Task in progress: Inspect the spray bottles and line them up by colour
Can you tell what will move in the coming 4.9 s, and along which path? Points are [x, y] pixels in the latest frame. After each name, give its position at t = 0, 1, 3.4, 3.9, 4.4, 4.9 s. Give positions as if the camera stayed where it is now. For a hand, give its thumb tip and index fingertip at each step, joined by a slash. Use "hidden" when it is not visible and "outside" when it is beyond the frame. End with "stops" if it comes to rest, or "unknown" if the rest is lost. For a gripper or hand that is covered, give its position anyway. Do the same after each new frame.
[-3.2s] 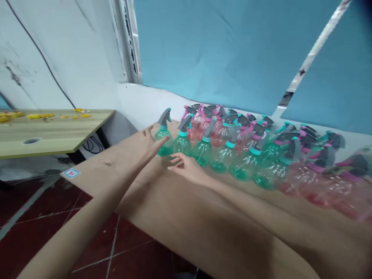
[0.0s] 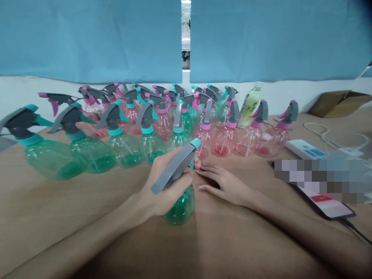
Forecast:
left hand: [189, 173]/[190, 174] [190, 170]/[188, 170] [191, 168]/[193, 166] [196, 169]/[197, 149] [196, 175]/[196, 147] [191, 176]/[197, 152]

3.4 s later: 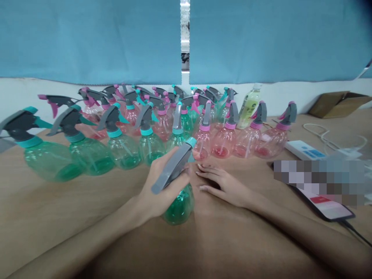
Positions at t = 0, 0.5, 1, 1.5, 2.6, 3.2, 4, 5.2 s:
left hand: [190, 170]/[192, 168] [195, 171]/[196, 151] [195, 177]/[194, 149] [190, 178]/[196, 154] [188, 177]/[191, 164] [189, 176]/[191, 161] [191, 175]/[193, 160] [188, 177]/[193, 160]

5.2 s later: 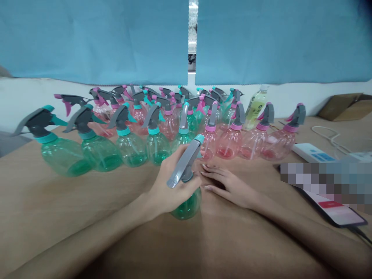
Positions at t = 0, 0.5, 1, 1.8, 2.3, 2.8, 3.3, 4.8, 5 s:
left hand: [195, 175]/[199, 159] [193, 175]/[197, 165] [194, 175]/[199, 163] [198, 175]/[207, 150] [197, 174]/[206, 150] [196, 175]/[203, 153] [195, 175]/[199, 163] [209, 183]/[199, 147] [205, 190]/[190, 149]

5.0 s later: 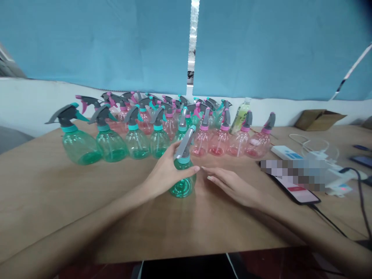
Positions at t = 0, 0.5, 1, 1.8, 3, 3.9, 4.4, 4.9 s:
green spray bottle: [183, 173] [175, 175] [116, 166] [41, 155] [44, 144] stops
green spray bottle: [78, 141] [78, 141] [78, 141] [79, 150] [66, 195] [181, 177] [181, 174] [180, 171]
left hand: [198, 167]/[187, 139] [181, 181]/[174, 161] unknown
right hand: [211, 179]/[201, 170] [184, 192]/[181, 168] [103, 179]/[108, 169] [51, 156]/[76, 130] [49, 208]/[73, 181] [202, 189]/[198, 168] [199, 184]/[195, 165] [200, 184]/[194, 164]

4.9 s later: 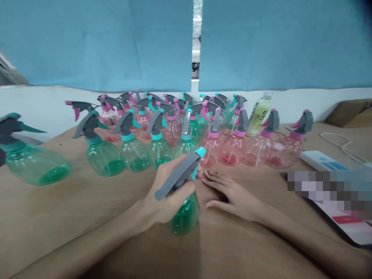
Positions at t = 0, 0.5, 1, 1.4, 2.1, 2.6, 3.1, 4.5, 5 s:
green spray bottle: [184, 203] [183, 195] [189, 192] [191, 192] [188, 190] [186, 192] stops

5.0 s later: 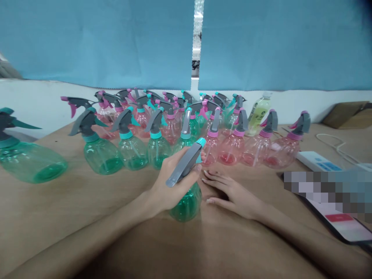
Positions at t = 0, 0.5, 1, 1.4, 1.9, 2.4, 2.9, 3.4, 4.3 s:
left hand: [201, 166]/[198, 167] [202, 166]/[200, 168] [204, 167]/[199, 166] [205, 174]/[202, 149] [196, 177]/[206, 147] [196, 177]/[206, 148] [198, 177]/[208, 150] [195, 176]/[199, 163] [194, 175]/[199, 163]

